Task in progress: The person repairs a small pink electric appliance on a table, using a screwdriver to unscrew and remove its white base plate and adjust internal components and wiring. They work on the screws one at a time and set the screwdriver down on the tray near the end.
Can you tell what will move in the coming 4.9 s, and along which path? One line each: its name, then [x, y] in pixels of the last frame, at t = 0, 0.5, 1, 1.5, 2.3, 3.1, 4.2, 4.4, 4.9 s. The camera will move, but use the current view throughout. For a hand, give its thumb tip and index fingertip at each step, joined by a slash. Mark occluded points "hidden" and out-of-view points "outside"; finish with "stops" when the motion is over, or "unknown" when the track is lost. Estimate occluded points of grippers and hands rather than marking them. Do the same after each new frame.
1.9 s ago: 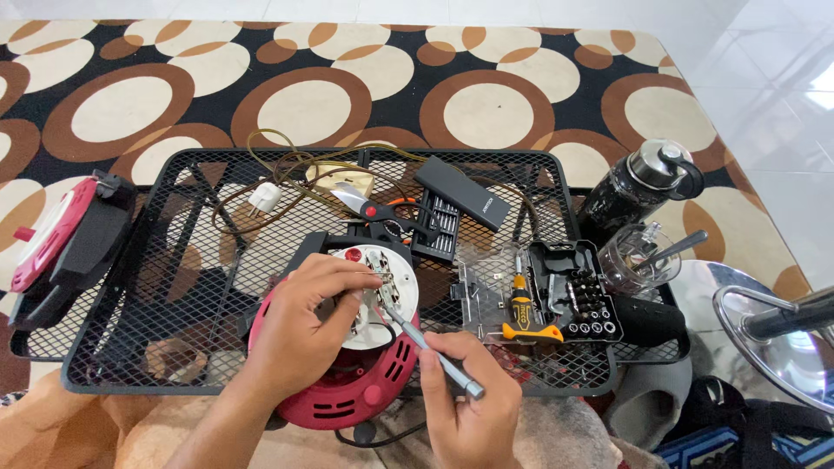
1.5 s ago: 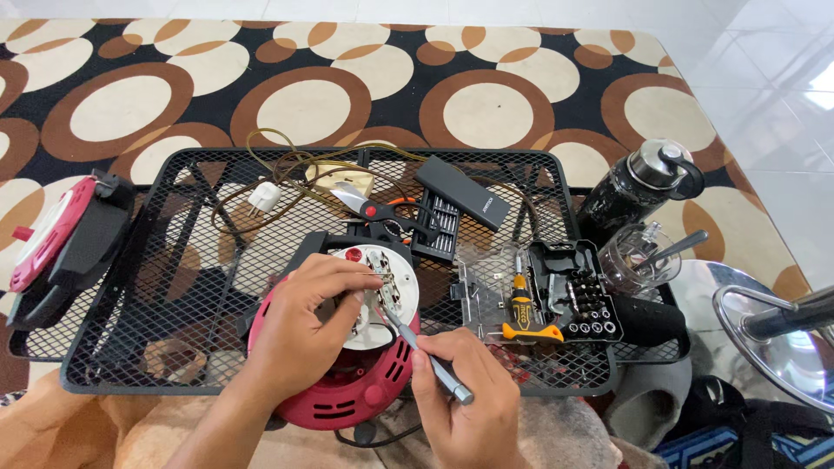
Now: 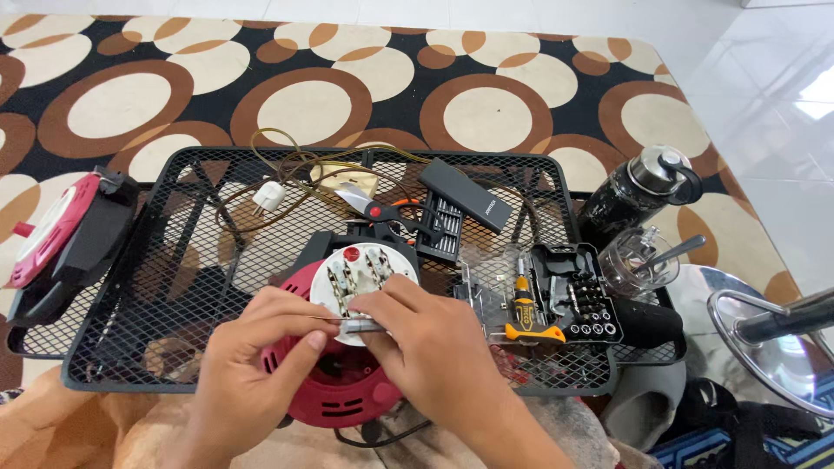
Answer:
silver precision screwdriver: [371, 324] [372, 274] [368, 270] [373, 269] [373, 275] [487, 309] [434, 281] [396, 282] [390, 282]
left hand: [319, 338]/[328, 333] [312, 309]/[318, 283] [327, 295]/[330, 281] [332, 293]/[328, 285] [333, 297]/[330, 280] [335, 296]/[330, 285] [340, 293]/[333, 284] [343, 292]/[339, 285] [354, 293]/[349, 284]
right hand: [367, 340]/[356, 308] [382, 289]/[378, 273] [389, 278]/[372, 261] [374, 280]/[371, 264] [376, 287]/[374, 270] [488, 327]/[485, 307] [432, 288]/[419, 271] [397, 286]/[382, 264] [395, 290]/[383, 271]

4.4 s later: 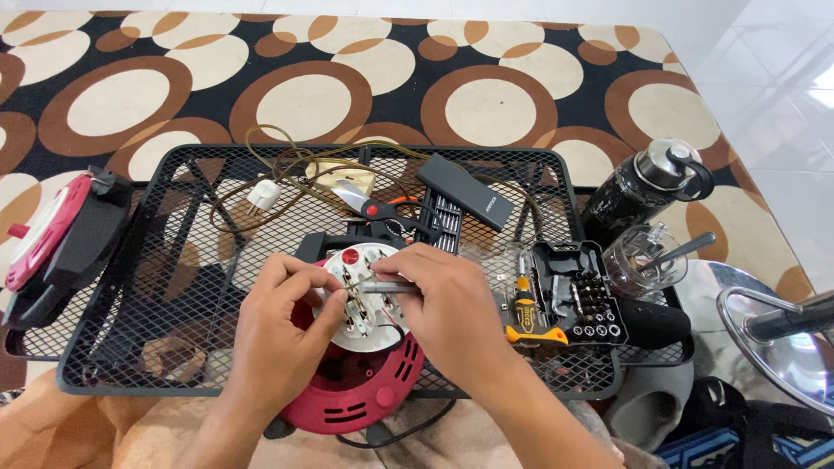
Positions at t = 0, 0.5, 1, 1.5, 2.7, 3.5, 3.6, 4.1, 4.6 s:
silver precision screwdriver: [395, 287] [389, 286] [386, 304] [392, 304] [361, 315] [368, 305] [376, 306] [376, 305] [376, 323]
right hand: [396, 290]/[380, 268] [395, 295]/[382, 274] [398, 306]/[380, 283] [399, 305]/[388, 282] [375, 307]/[366, 285] [376, 310]/[369, 279] [386, 312]/[377, 280] [389, 309]/[376, 278] [395, 316]/[380, 292]

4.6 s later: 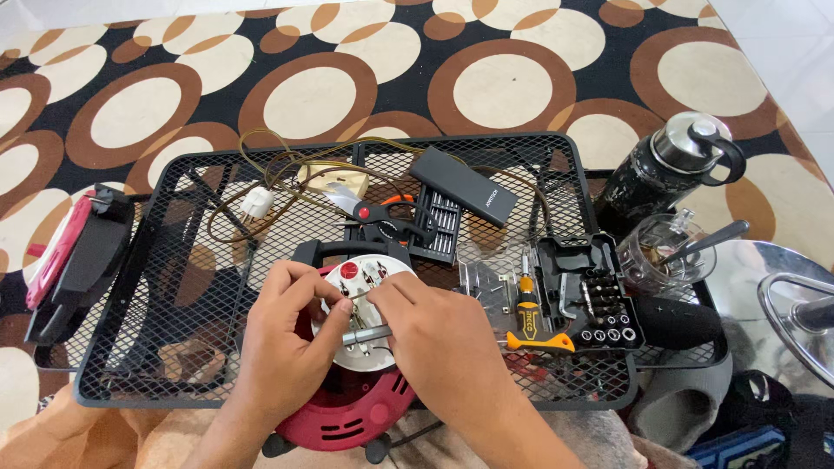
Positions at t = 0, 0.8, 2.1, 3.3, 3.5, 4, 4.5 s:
silver precision screwdriver: [374, 334] [384, 314] [388, 309] [371, 321] [377, 312] [391, 307] [391, 306]
left hand: [346, 304]/[338, 303] [358, 304]/[350, 294] [358, 302]/[348, 293] [368, 331]/[351, 282] [365, 327]/[353, 288] [358, 312]/[350, 299] [345, 302]/[337, 301]
right hand: [394, 326]/[377, 301] [398, 320]/[379, 295] [401, 309]/[383, 284] [381, 327]/[363, 296] [378, 319]/[363, 290] [382, 311]/[373, 284] [380, 311]/[371, 284]

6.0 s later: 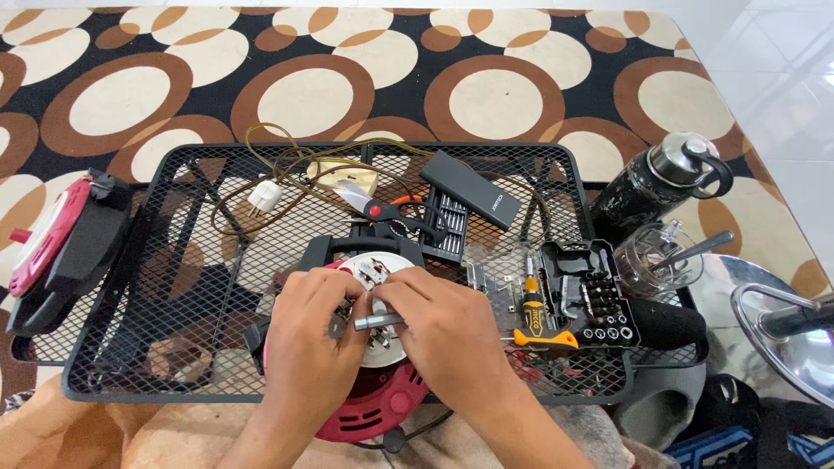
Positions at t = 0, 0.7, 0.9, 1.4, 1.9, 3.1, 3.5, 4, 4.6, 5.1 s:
silver precision screwdriver: [384, 320] [383, 327] [378, 320] [387, 314] [377, 310] [387, 296] [380, 305] [377, 299] [394, 286] [379, 287]
left hand: [366, 302]/[358, 296] [366, 302]/[360, 295] [368, 305]/[362, 295] [370, 307]/[362, 299] [366, 307]/[360, 292] [375, 305]/[372, 286] [368, 310]/[365, 294] [363, 309]/[362, 289] [376, 304]/[372, 288] [360, 315]/[356, 303]
right hand: [390, 322]/[382, 298] [400, 322]/[380, 300] [393, 322]/[378, 298] [393, 320]/[385, 296] [386, 314]/[385, 289] [387, 305]/[396, 286] [380, 315]/[391, 298] [379, 309]/[386, 289] [385, 300]/[399, 283] [374, 306]/[382, 284]

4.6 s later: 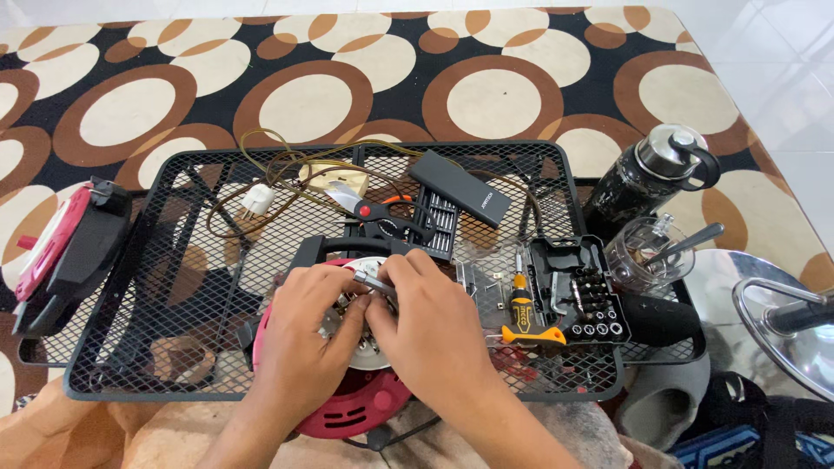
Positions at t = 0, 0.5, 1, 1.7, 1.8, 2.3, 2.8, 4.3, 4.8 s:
silver precision screwdriver: [380, 285] [365, 286] [378, 284] [386, 275] [386, 275] [368, 279] [368, 279] [365, 276] [368, 267]
white round base plate with metal contacts: [364, 313] [354, 319] [354, 314] [351, 314] [352, 316] [347, 314] [351, 310] stops
left hand: [364, 303]/[360, 287] [348, 314]/[344, 303] [345, 299]/[341, 300] [348, 300]/[343, 299] [347, 302]/[342, 302] [338, 294]/[332, 294] [339, 293]/[334, 287] stops
right hand: [372, 299]/[386, 282] [360, 305]/[368, 283] [375, 297]/[374, 283] [364, 289]/[378, 276] [365, 290]/[377, 279] [358, 294]/[368, 281] [363, 292]/[372, 280] [356, 291]/[365, 276] [355, 282]/[369, 270]

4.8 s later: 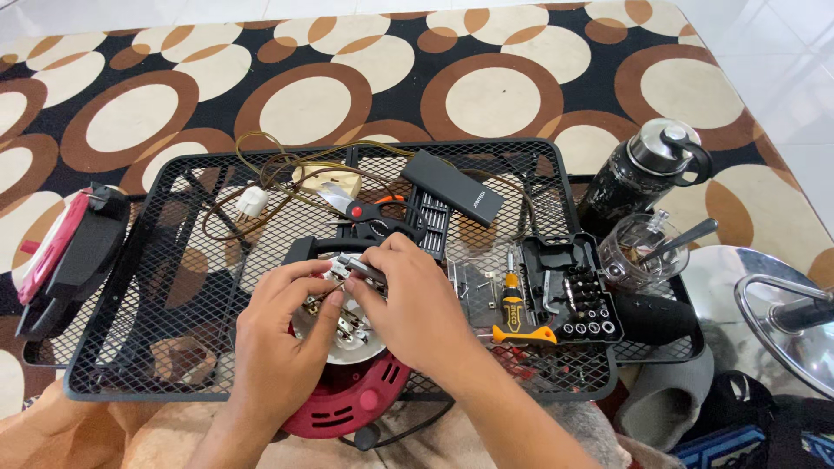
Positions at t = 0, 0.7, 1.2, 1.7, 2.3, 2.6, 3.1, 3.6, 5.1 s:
silver precision screwdriver: [365, 270] [384, 268] [379, 273] [364, 283] [370, 281] [390, 253] [382, 241] [379, 239] [357, 245]
white round base plate with metal contacts: [344, 309] [353, 313] [353, 314] [345, 320] [348, 321] [352, 320] stops
left hand: [338, 297]/[331, 288] [340, 293]/[339, 281] [340, 297]/[341, 283] [332, 304]/[329, 293] [338, 306]/[333, 296] [345, 302]/[341, 294] [355, 304]/[349, 290] [359, 301]/[353, 290] [349, 286]/[343, 261]
right hand: [352, 285]/[366, 273] [363, 286]/[379, 281] [361, 292]/[376, 282] [359, 297]/[357, 284] [360, 300]/[368, 291] [376, 263]/[375, 245] [367, 257]/[372, 232] [362, 253]/[370, 231] [336, 260]/[360, 256]

